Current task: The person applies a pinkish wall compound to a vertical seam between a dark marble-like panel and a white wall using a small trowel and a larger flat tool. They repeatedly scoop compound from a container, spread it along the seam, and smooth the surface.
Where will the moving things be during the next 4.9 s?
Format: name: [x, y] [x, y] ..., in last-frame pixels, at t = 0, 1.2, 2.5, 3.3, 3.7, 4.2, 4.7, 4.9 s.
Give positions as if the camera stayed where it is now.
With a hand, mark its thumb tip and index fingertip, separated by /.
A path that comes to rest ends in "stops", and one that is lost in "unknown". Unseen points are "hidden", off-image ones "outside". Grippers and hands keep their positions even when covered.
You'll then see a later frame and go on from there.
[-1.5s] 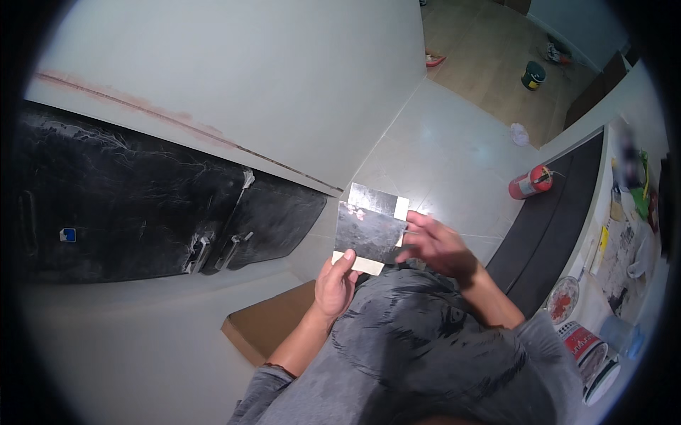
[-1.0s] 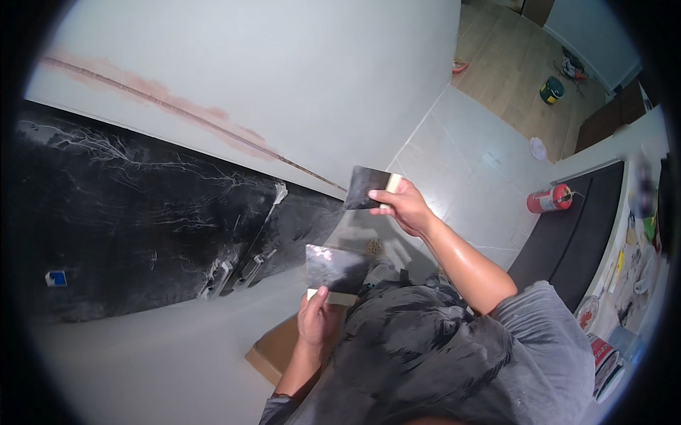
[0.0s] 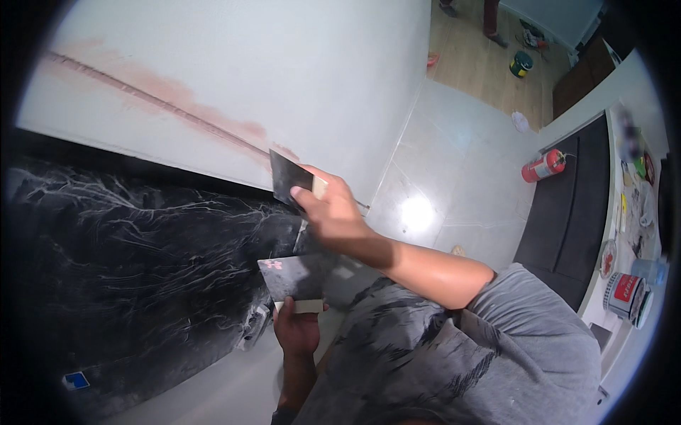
wide metal scraper with cream handle: [293, 283] [356, 276] [318, 286] [307, 305] [308, 307] [316, 307] [333, 311] [395, 317]
wide metal scraper with cream handle: [295, 181] [371, 216] [338, 204] [317, 196] [321, 198] [317, 190] [372, 255] [452, 327]
left hand: [284, 299]/[291, 281] [342, 281]/[323, 251] [316, 307]/[314, 288] [309, 319]/[305, 304] [308, 323]/[304, 307] [317, 321]/[308, 303] [322, 317]/[322, 296] [380, 319]/[384, 292]
right hand: [300, 193]/[292, 168] [380, 210]/[364, 186] [345, 207]/[332, 196] [309, 209]/[317, 187] [315, 214]/[319, 186] [312, 204]/[316, 182] [396, 263]/[368, 238] [477, 335]/[453, 334]

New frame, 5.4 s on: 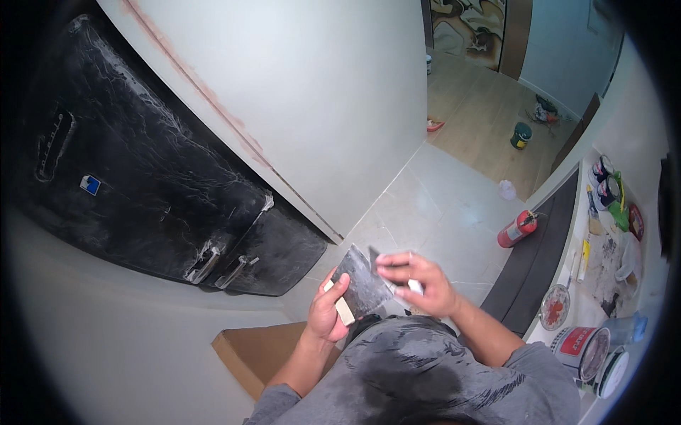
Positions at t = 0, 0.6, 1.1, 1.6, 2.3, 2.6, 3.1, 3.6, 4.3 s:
wide metal scraper with cream handle: [356, 285] [398, 287] [361, 300] [306, 289] [269, 281] stops
wide metal scraper with cream handle: [387, 268] [410, 246] [374, 269] [306, 263] [274, 260] stops
thin white applicator stick: [570, 270] [570, 270] [575, 261] [338, 209] [271, 166] [275, 171] [270, 167] [275, 171] [269, 167]
left hand: [341, 274]/[354, 262] [393, 274]/[397, 263] [353, 288]/[357, 282] [294, 283]/[303, 281] [259, 272]/[269, 274] [259, 270]/[267, 271] stops
right hand: [399, 293]/[381, 278] [442, 250]/[417, 241] [566, 273]/[569, 274] [353, 220]/[354, 217] [284, 178]/[283, 175] [288, 184]/[287, 180] stops

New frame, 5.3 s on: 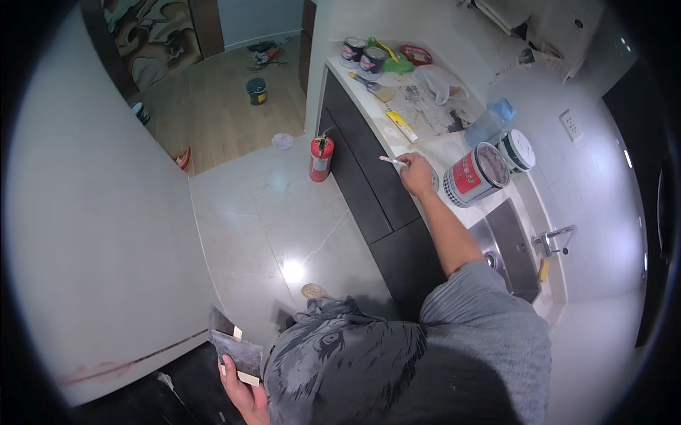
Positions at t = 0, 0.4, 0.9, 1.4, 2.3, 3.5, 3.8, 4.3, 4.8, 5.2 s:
wide metal scraper with cream handle: [237, 356] [248, 344] [272, 343] [240, 396] [178, 423] [195, 321] [221, 300] [307, 297] [271, 209] [240, 161]
wide metal scraper with cream handle: [221, 322] [234, 306] [236, 308] [200, 343] [154, 377] [241, 330] [276, 292] [335, 230] [366, 163] [307, 146]
thin white applicator stick: [394, 160] [394, 154] [400, 152] [407, 150] stops
left hand: [222, 358]/[227, 343] [230, 341]/[235, 330] [251, 340]/[238, 328] [231, 399]/[217, 384] outside/[169, 418] [187, 335]/[187, 316] [215, 312]/[224, 300] [286, 293]/[298, 286] [259, 206]/[264, 198] [233, 166]/[234, 166]
right hand: [404, 166]/[398, 159] [405, 153]/[397, 149] [353, 174]/[344, 174] [196, 341]/[193, 342] [156, 380]/[144, 368] [250, 318]/[234, 328] [291, 286]/[278, 279] [338, 205]/[320, 199] [371, 168]/[359, 148] [310, 143]/[307, 128]

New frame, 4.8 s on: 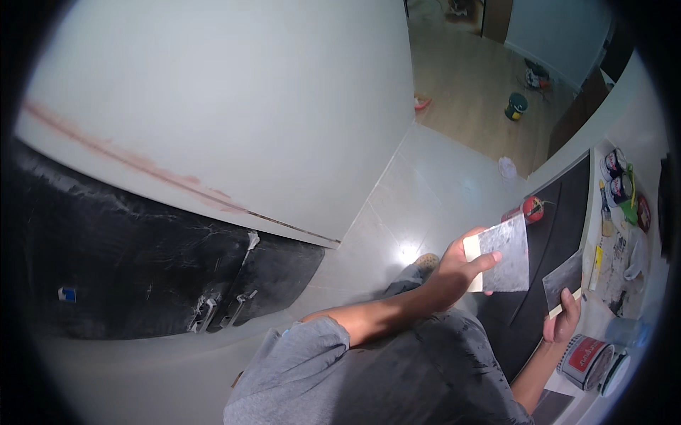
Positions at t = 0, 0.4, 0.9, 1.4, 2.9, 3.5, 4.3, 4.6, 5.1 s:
wide metal scraper with cream handle: [499, 256] [505, 187] [560, 192] [560, 224] [506, 320] [499, 319] [526, 336] [508, 343] [503, 342]
wide metal scraper with cream handle: [564, 283] [550, 228] [569, 238] [602, 260] [532, 336] [524, 345] [530, 372] [523, 370] [521, 367]
left hand: [498, 248]/[501, 240] [499, 187]/[495, 182] [556, 190]/[561, 178] [565, 219]/[563, 212] [440, 411]/[432, 410] outside outside outside outside
right hand: [563, 291]/[570, 265] [556, 231]/[559, 212] [569, 240]/[579, 222] [600, 260]/[607, 251] [512, 344]/[514, 338] [505, 356]/[510, 347] [524, 362]/[531, 356] [510, 365]/[528, 356] [506, 363]/[526, 356]

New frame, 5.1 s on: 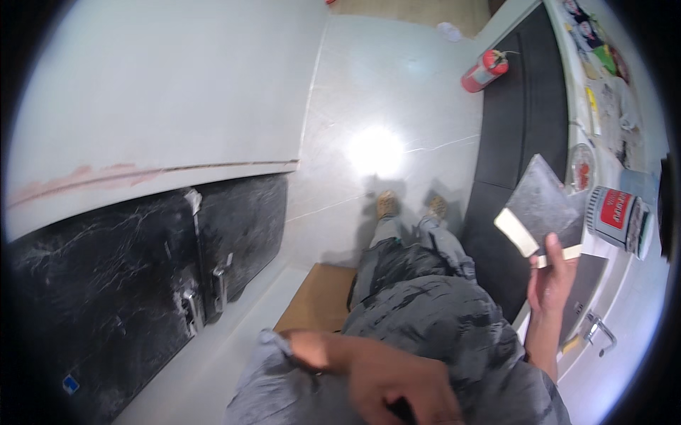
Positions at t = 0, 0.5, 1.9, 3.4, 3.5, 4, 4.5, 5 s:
wide metal scraper with cream handle: [535, 207] [497, 199] [607, 146] [593, 138] [597, 143] [605, 158] [600, 159] [638, 196]
wide metal scraper with cream handle: [568, 236] [543, 216] [639, 201] [534, 276] [559, 293] [634, 219] [622, 219] hidden
left hand: outside [438, 262]/[438, 246] [612, 145]/[603, 138] [601, 138]/[593, 128] [605, 140]/[598, 129] [612, 156]/[604, 139] [609, 157]/[597, 136] [645, 192]/[640, 186]
right hand: [550, 234]/[567, 220] [514, 228]/[526, 199] [639, 200]/[641, 189] [542, 283]/[541, 282] [565, 296]/[565, 294] [634, 231]/[636, 220] [624, 229]/[624, 216] unknown

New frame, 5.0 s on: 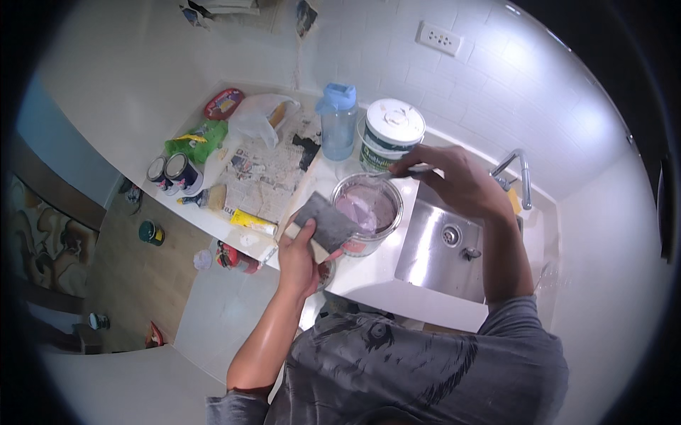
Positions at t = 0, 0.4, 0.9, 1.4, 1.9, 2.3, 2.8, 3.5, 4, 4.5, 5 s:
wide metal scraper with cream handle: [320, 226] [348, 215] [286, 261] [214, 320] [212, 335] [211, 337] [228, 328] [220, 355] [300, 421] outside outside
wide metal scraper with cream handle: [406, 171] [395, 203] [333, 248] [333, 271] [324, 262] [324, 263] [284, 279] [230, 370] [307, 355] [371, 420] outside
left hand: [313, 218]/[313, 206] [324, 197]/[347, 190] [261, 248]/[285, 237] [198, 314]/[206, 311] [197, 331]/[204, 326] [197, 334]/[202, 329] [209, 324]/[222, 317] [199, 355]/[208, 339] outside/[271, 411] outside outside
right hand: [412, 178]/[401, 168] [393, 213]/[378, 207] [360, 251]/[316, 258] [340, 277]/[332, 265] [333, 266]/[332, 263] [329, 266]/[330, 265] [290, 289]/[277, 278] [245, 372]/[220, 374] [324, 345]/[292, 362] [369, 422]/[343, 414] outside

